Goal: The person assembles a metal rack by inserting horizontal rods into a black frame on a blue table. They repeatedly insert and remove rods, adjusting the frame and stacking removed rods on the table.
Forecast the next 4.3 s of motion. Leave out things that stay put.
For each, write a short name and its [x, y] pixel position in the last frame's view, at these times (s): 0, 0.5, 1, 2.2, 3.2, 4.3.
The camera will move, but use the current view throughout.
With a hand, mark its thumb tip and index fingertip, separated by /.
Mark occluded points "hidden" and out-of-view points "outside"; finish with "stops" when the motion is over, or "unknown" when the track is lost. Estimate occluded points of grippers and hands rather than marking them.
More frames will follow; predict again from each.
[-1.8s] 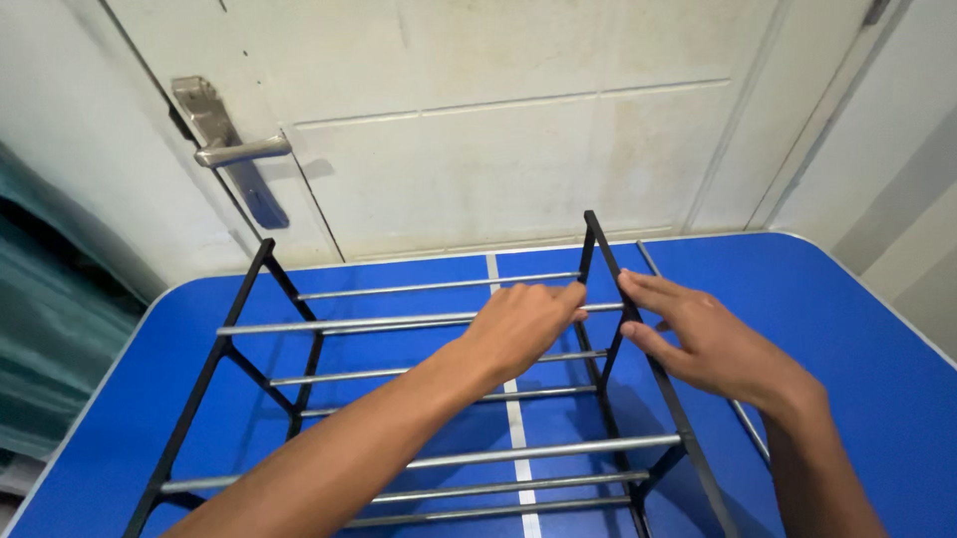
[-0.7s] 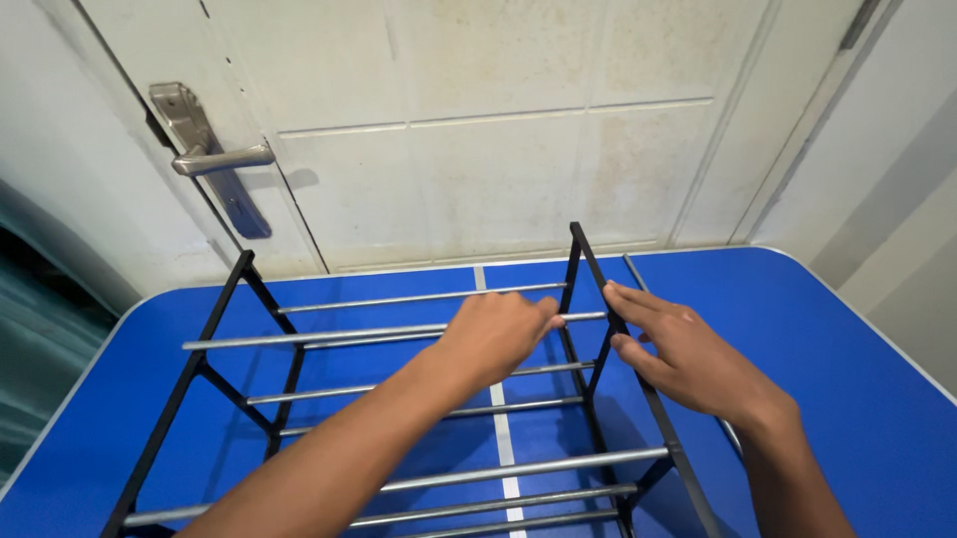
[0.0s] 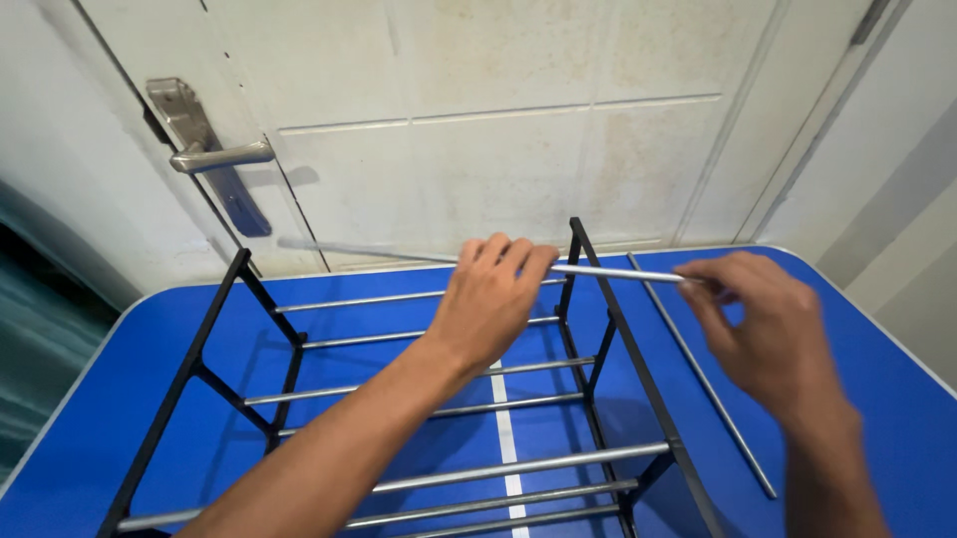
silver metal rod: [501, 263] [509, 242] [532, 245] [680, 364] [684, 357] [662, 366]
left hand: [528, 280]/[551, 252] [566, 304]/[596, 288] [541, 278]/[565, 260] [653, 324]/[643, 319] [651, 324]/[642, 322] [666, 329]/[647, 306]
right hand: [682, 285]/[684, 269] [619, 329]/[618, 308] [628, 332]/[615, 298] [682, 388]/[679, 362] [696, 389]/[685, 362] [678, 379]/[674, 355]

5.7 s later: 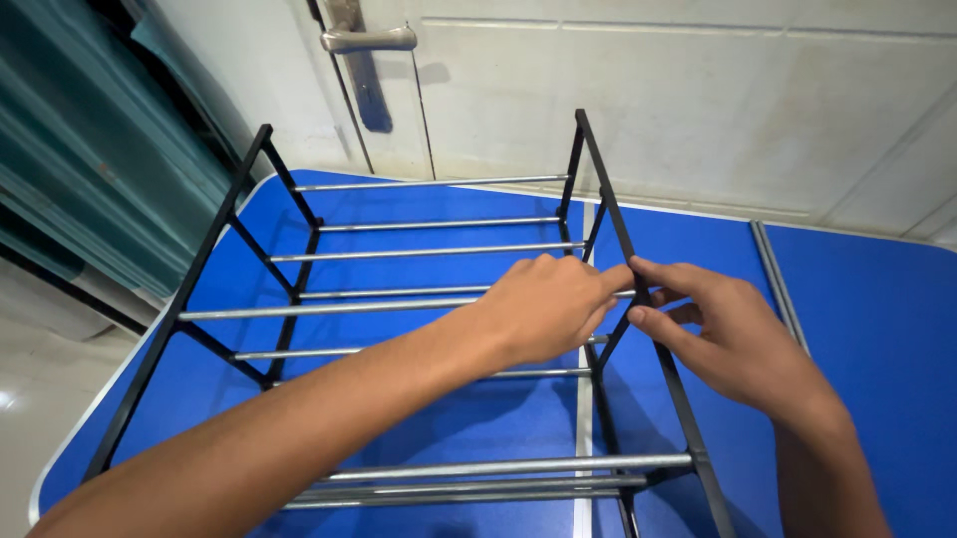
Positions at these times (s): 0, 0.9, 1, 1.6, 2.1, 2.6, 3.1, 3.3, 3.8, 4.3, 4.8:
black-framed metal rack: [419, 344] [426, 326] [427, 326] [425, 342] [426, 342] [426, 341] [425, 352] [408, 358] [376, 371] [359, 383] [350, 385]
silver metal rod: [407, 305] [423, 279] [421, 280] [420, 299] [421, 300] [427, 296] [415, 304] [409, 300] [366, 341] [345, 352] [342, 352]
left hand: [606, 307]/[632, 276] [633, 263]/[625, 258] [634, 264]/[627, 258] [641, 300]/[644, 282] [650, 307]/[653, 280] [651, 307]/[652, 278] [610, 295]/[584, 240] [462, 288]/[438, 243] [149, 347]/[136, 336] [125, 393]/[116, 333] [92, 398]/[87, 337]
right hand: [632, 317]/[630, 256] [659, 274]/[651, 237] [673, 276]/[648, 238] [665, 341]/[663, 267] [663, 338]/[648, 258] [667, 339]/[658, 269] [632, 319]/[623, 241] [523, 321]/[506, 248] [318, 352]/[247, 325] [254, 372]/[214, 352] [266, 369]/[228, 345]

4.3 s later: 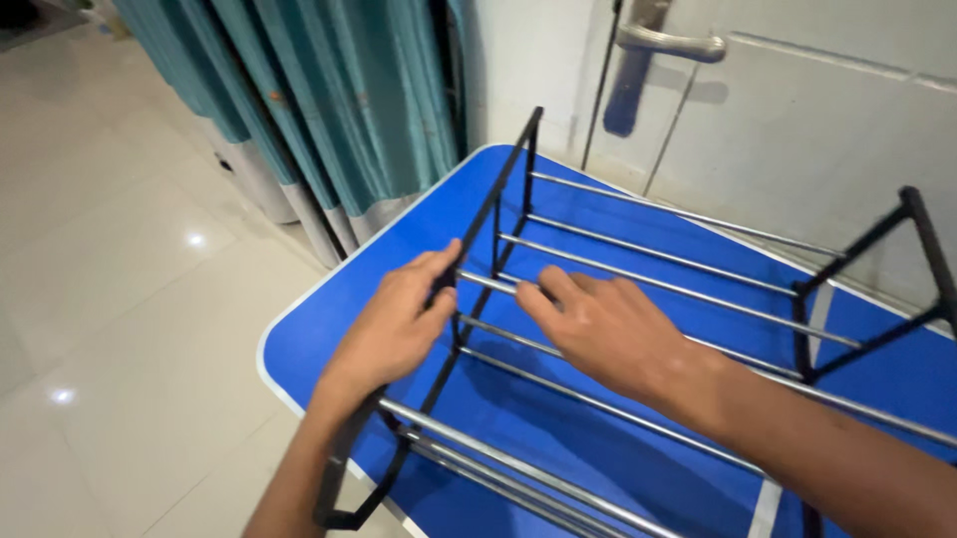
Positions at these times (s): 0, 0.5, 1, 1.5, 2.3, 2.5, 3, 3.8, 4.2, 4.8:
black-framed metal rack: [613, 374] [610, 372] [604, 377] [612, 376] [618, 380] [617, 380] [691, 282] stops
silver metal rod: [673, 347] [659, 344] [635, 343] [649, 350] [664, 360] [674, 365] [783, 261] outside outside outside
left hand: [452, 294]/[456, 242] [447, 289]/[449, 237] [439, 299]/[443, 250] [437, 316]/[441, 250] [446, 321]/[454, 262] [471, 300]/[485, 279] [569, 175]/[591, 157] outside outside outside
right hand: [559, 324]/[534, 292] [559, 325]/[535, 290] [562, 329]/[533, 291] [562, 335]/[539, 298] [543, 332]/[552, 312] [544, 328]/[551, 300] [770, 299]/[763, 245] outside outside outside

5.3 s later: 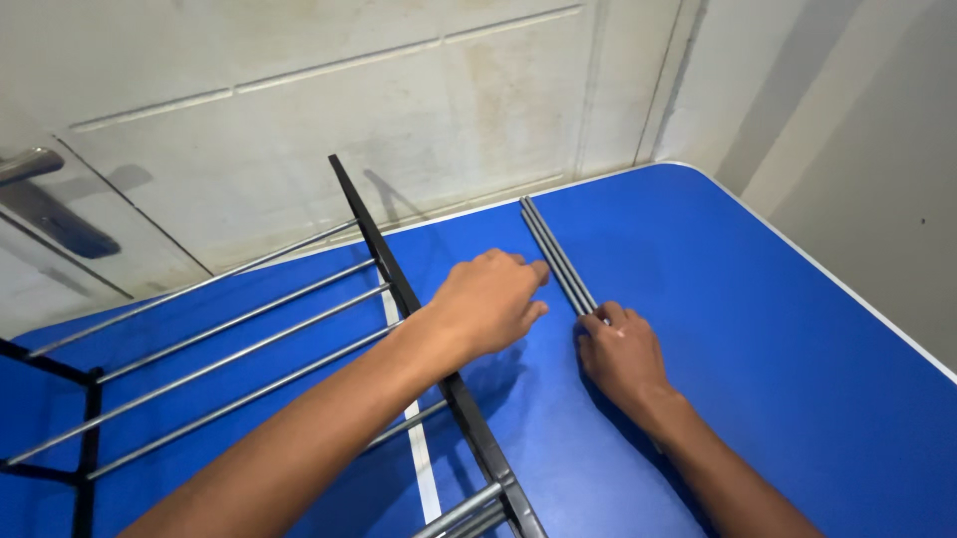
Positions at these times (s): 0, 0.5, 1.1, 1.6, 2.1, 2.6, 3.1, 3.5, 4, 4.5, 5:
black-framed metal rack: [232, 411] [232, 411] [232, 411] [232, 411] [203, 474] [171, 477] [182, 457] [171, 476] [161, 483] [154, 480] outside
silver metal rod: [583, 309] [582, 303] [580, 306] [512, 356] stops
silver metal rod: [449, 519] [449, 519] [449, 519] [449, 519] outside outside outside outside outside outside outside
left hand: [545, 310]/[539, 283] [544, 314]/[536, 287] [548, 313]/[540, 284] [443, 443]/[432, 412] outside outside [327, 535]/outside [412, 525]/[388, 500] [467, 478]/[447, 462] [471, 489]/[456, 468] outside
right hand: [584, 339]/[581, 324] [592, 344]/[581, 312] [589, 344]/[579, 307] [533, 391]/[507, 372] [433, 405]/[418, 338] [433, 386]/[414, 319] [428, 378]/[419, 312] [431, 379]/[424, 319] [520, 535]/[472, 389] outside/[472, 403] outside/[395, 432]

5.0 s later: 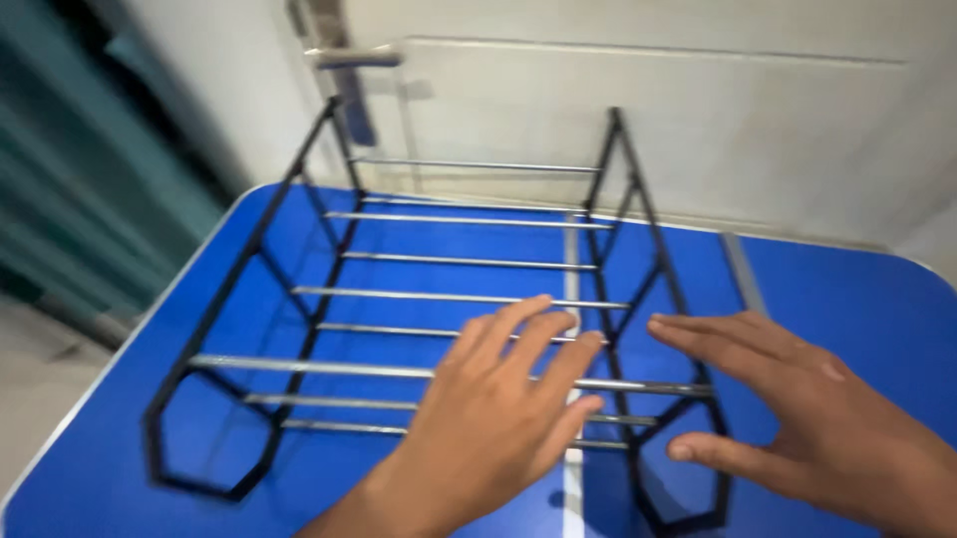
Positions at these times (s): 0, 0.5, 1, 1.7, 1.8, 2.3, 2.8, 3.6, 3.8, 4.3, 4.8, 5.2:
black-framed metal rack: [453, 299] [430, 326] [417, 310] [447, 307] [450, 308] [472, 263] stops
silver metal rod: [446, 375] [416, 404] [347, 394] [356, 386] [331, 394] [364, 403] [454, 351] [742, 234] [822, 243] [809, 323] [782, 313] [780, 307]
left hand: [590, 412]/[587, 346] [174, 394]/[155, 357] [175, 404]/[167, 368] [177, 406]/[167, 370] [175, 407]/[167, 368] [161, 421]/[141, 371] [289, 365]/[296, 325] [702, 230]/[734, 211] [759, 171]/[789, 147] [799, 269]/[794, 249] [782, 250]/[770, 245] [786, 250]/[775, 243]
right hand: [680, 456]/[656, 331] [367, 402]/[287, 363] [272, 401]/[254, 386] [264, 407]/[269, 365] [258, 409]/[268, 387] [277, 412]/[305, 406] [439, 358]/[428, 331] [785, 325]/[786, 297] [830, 330]/[822, 292] [800, 346]/[806, 324] [778, 342]/[782, 332] [776, 342]/[778, 318]

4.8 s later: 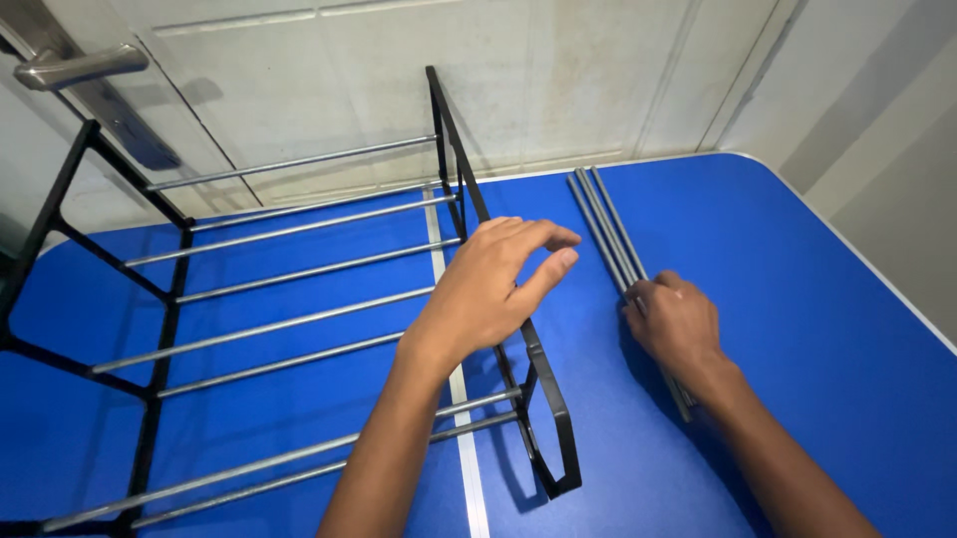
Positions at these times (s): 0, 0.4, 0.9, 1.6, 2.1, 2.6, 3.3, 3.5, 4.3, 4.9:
black-framed metal rack: [284, 306] [284, 306] [284, 306] [284, 306] [284, 306] [301, 329] [306, 422] [318, 444] [308, 369] [306, 374]
silver metal rod: [622, 287] [621, 280] [622, 282] [619, 284] [568, 329] [568, 329] [568, 329] [568, 329] hidden hidden
left hand: [574, 258]/[570, 247] [576, 258]/[573, 246] [582, 260]/[576, 249] [580, 253]/[575, 246] [517, 303]/[508, 275] [331, 321]/[321, 307] [356, 368]/[329, 372] [383, 297]/[371, 281] [472, 225]/[465, 212] [472, 222]/[462, 214]
right hand: [631, 309]/[633, 297] [631, 308]/[628, 282] [631, 306]/[632, 282] [623, 308]/[627, 283] [605, 316]/[608, 290] [501, 342]/[486, 311] [482, 386]/[460, 391] [506, 440]/[484, 444] [507, 202]/[488, 169] [484, 222]/[478, 171]

